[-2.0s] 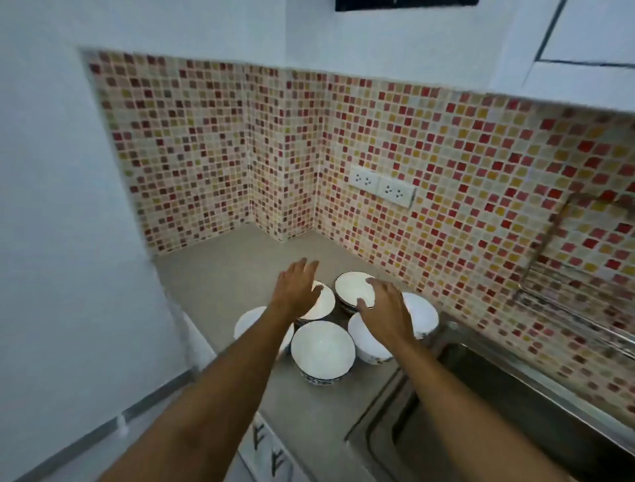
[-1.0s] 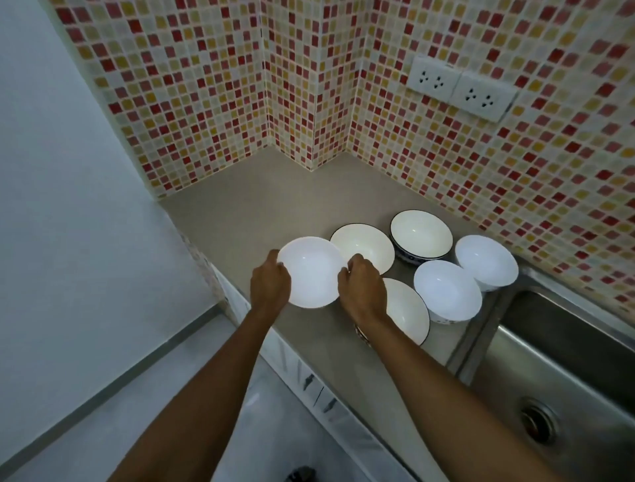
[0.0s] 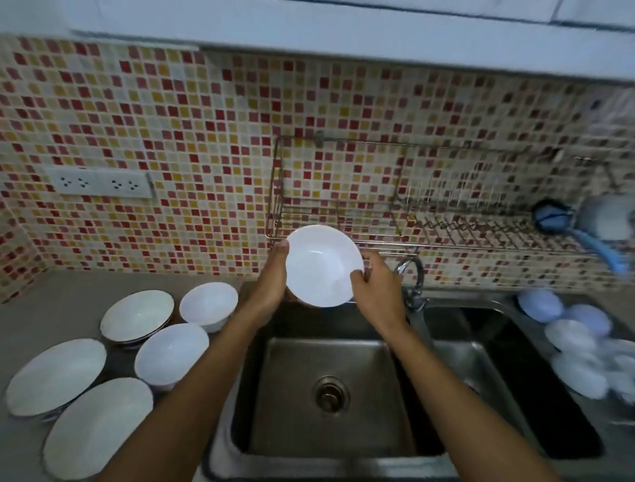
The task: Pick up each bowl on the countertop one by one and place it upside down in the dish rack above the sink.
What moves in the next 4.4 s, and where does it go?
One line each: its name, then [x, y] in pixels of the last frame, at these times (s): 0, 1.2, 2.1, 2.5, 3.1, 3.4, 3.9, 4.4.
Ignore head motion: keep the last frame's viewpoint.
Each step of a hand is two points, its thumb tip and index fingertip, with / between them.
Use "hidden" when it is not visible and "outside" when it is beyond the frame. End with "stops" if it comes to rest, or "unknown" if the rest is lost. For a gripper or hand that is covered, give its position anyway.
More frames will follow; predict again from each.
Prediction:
white bowl with cartoon print: [322, 265] [371, 213] [364, 221] [367, 222] [379, 217] stops
white bowl with cartoon print: [172, 356] [172, 356] [172, 356] [172, 356] [172, 356] [172, 356] [172, 356] [187, 349]
left hand: [291, 238]/[287, 243] [386, 234]/[392, 192] [377, 215]/[376, 201] [378, 221]/[382, 206] [367, 260]/[362, 231] [304, 305]/[287, 277] [172, 339]/[147, 326] [147, 354]/[152, 343]
right hand: [357, 271]/[359, 254] [411, 244]/[415, 227] [415, 243]/[419, 231] [416, 244]/[419, 232] [410, 265]/[426, 243] [330, 326]/[341, 304] [214, 346]/[232, 334] [210, 363]/[212, 353]

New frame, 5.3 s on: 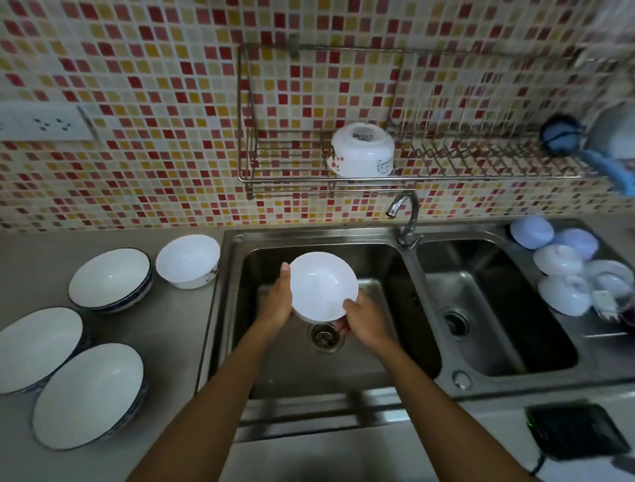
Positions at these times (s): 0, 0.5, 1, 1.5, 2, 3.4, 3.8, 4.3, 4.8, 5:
white bowl with cartoon print: [322, 287] [338, 254] [310, 135] [302, 139] [304, 149] [298, 150] stops
white bowl with bear print: [189, 261] [189, 261] [189, 261] [189, 261] [189, 261] [189, 261] [189, 261] [189, 261] [189, 261] [193, 248]
left hand: [289, 260]/[299, 271] [301, 238]/[311, 242] [301, 109]/[275, 95] [330, 167]/[318, 119] [322, 176]/[317, 133] [358, 153]/[355, 138] [288, 219]/[274, 185] [193, 257]/[180, 236] [180, 255]/[171, 235] [180, 250]/[170, 229]
right hand: [348, 306]/[341, 296] [375, 247]/[365, 249] [376, 177]/[378, 162] [368, 178]/[369, 168] [368, 178]/[369, 166] [369, 178]/[369, 168] [348, 221]/[377, 184] [234, 273]/[251, 241] [200, 269]/[224, 259] [222, 265]/[230, 261]

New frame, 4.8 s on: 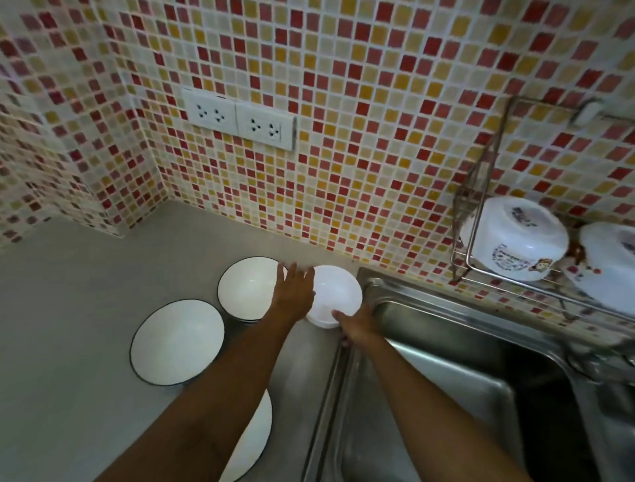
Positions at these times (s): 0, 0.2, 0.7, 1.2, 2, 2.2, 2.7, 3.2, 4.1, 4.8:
white bowl with bear print: [332, 295] [337, 292] [383, 318] [480, 370] outside outside outside [609, 262] [593, 257] [594, 249]
left hand: [316, 288]/[312, 263] [318, 284]/[315, 257] [358, 283]/[357, 286] [450, 331]/[471, 342] outside/[632, 198] outside outside outside outside [586, 314]/[586, 264]
right hand: [330, 311]/[352, 305] [351, 314]/[356, 308] [401, 338]/[406, 314] [499, 394]/[504, 360] outside outside outside outside outside outside

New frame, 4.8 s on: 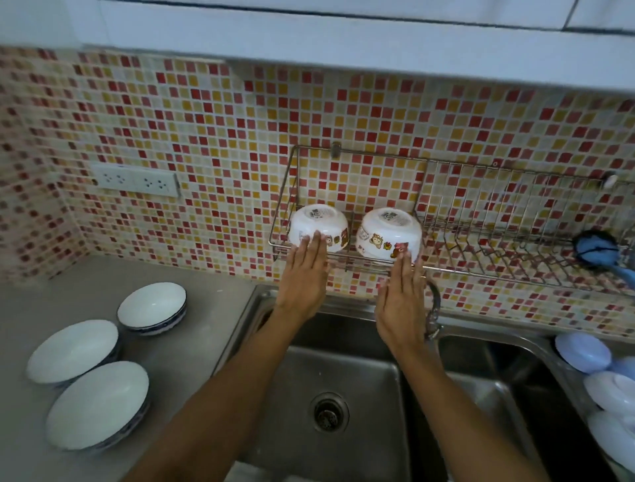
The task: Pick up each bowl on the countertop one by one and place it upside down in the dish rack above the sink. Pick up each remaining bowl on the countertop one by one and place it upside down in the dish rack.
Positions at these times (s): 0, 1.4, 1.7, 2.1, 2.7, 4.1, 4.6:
blue floral bowl with dark rim: [98, 405] [106, 419] [109, 418] [108, 420] [233, 364] [321, 187] [319, 208]
left hand: [330, 265]/[321, 234] [52, 436]/[63, 426] [55, 433]/[67, 424] [54, 432]/[64, 425] [186, 342]/[200, 344] [337, 178]/[314, 146] [334, 238]/[329, 191]
right hand: [384, 281]/[403, 255] [134, 418]/[138, 393] [132, 420]/[139, 395] [130, 422]/[136, 399] [258, 373]/[261, 350] [365, 256]/[380, 239] [365, 257]/[378, 242]

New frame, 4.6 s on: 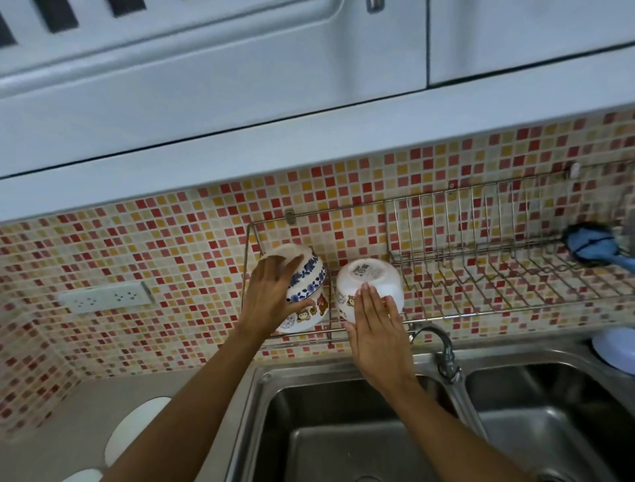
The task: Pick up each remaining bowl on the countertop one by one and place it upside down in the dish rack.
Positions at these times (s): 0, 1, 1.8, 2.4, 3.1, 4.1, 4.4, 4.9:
blue floral bowl with dark rim: [296, 272] [300, 299] stops
blue floral bowl with dark rim: [83, 476] [83, 476] [83, 476] [83, 476] [83, 476] outside outside [257, 404]
left hand: [313, 305]/[296, 258] [311, 319]/[310, 288] [298, 315]/[287, 287] [265, 401]/[242, 366] outside outside outside [188, 410]/[215, 397]
right hand: [349, 321]/[362, 297] [352, 321]/[366, 299] [353, 322]/[368, 297] [319, 425]/[325, 391] outside/[123, 465] outside outside [263, 424]/[269, 414]

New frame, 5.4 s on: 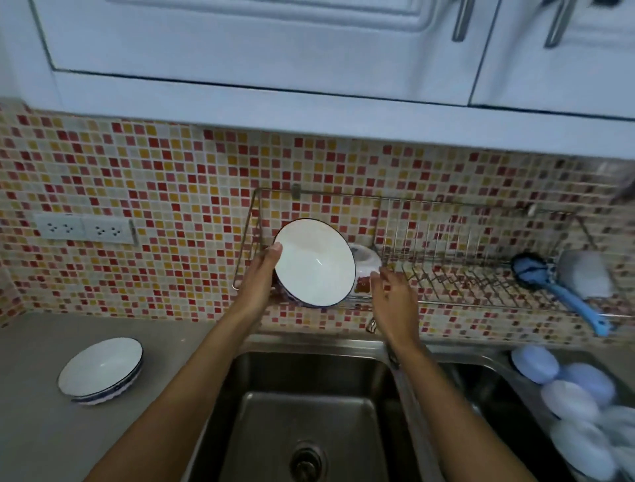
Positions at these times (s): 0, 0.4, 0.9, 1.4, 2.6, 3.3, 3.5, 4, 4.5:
blue floral bowl with dark rim: [314, 262] [338, 212] [359, 249] [359, 264] stops
blue floral bowl with dark rim: [101, 371] [101, 371] [101, 371] [101, 371] [101, 371] [101, 371] [101, 371] [108, 363] [129, 366]
left hand: [277, 244]/[279, 244] [351, 209]/[329, 193] [363, 280]/[363, 228] [355, 292]/[366, 241] [299, 307]/[294, 278] [86, 350]/[74, 336] [74, 363]/[50, 352] [70, 384]/[76, 367] [104, 357]/[114, 364]
right hand: [372, 273]/[373, 271] [387, 275]/[405, 269] [386, 278]/[404, 272] [387, 279]/[405, 272] [340, 314]/[363, 290] [113, 370]/[151, 331] [103, 369]/[145, 338] [125, 375]/[140, 367] [151, 384]/[163, 367]

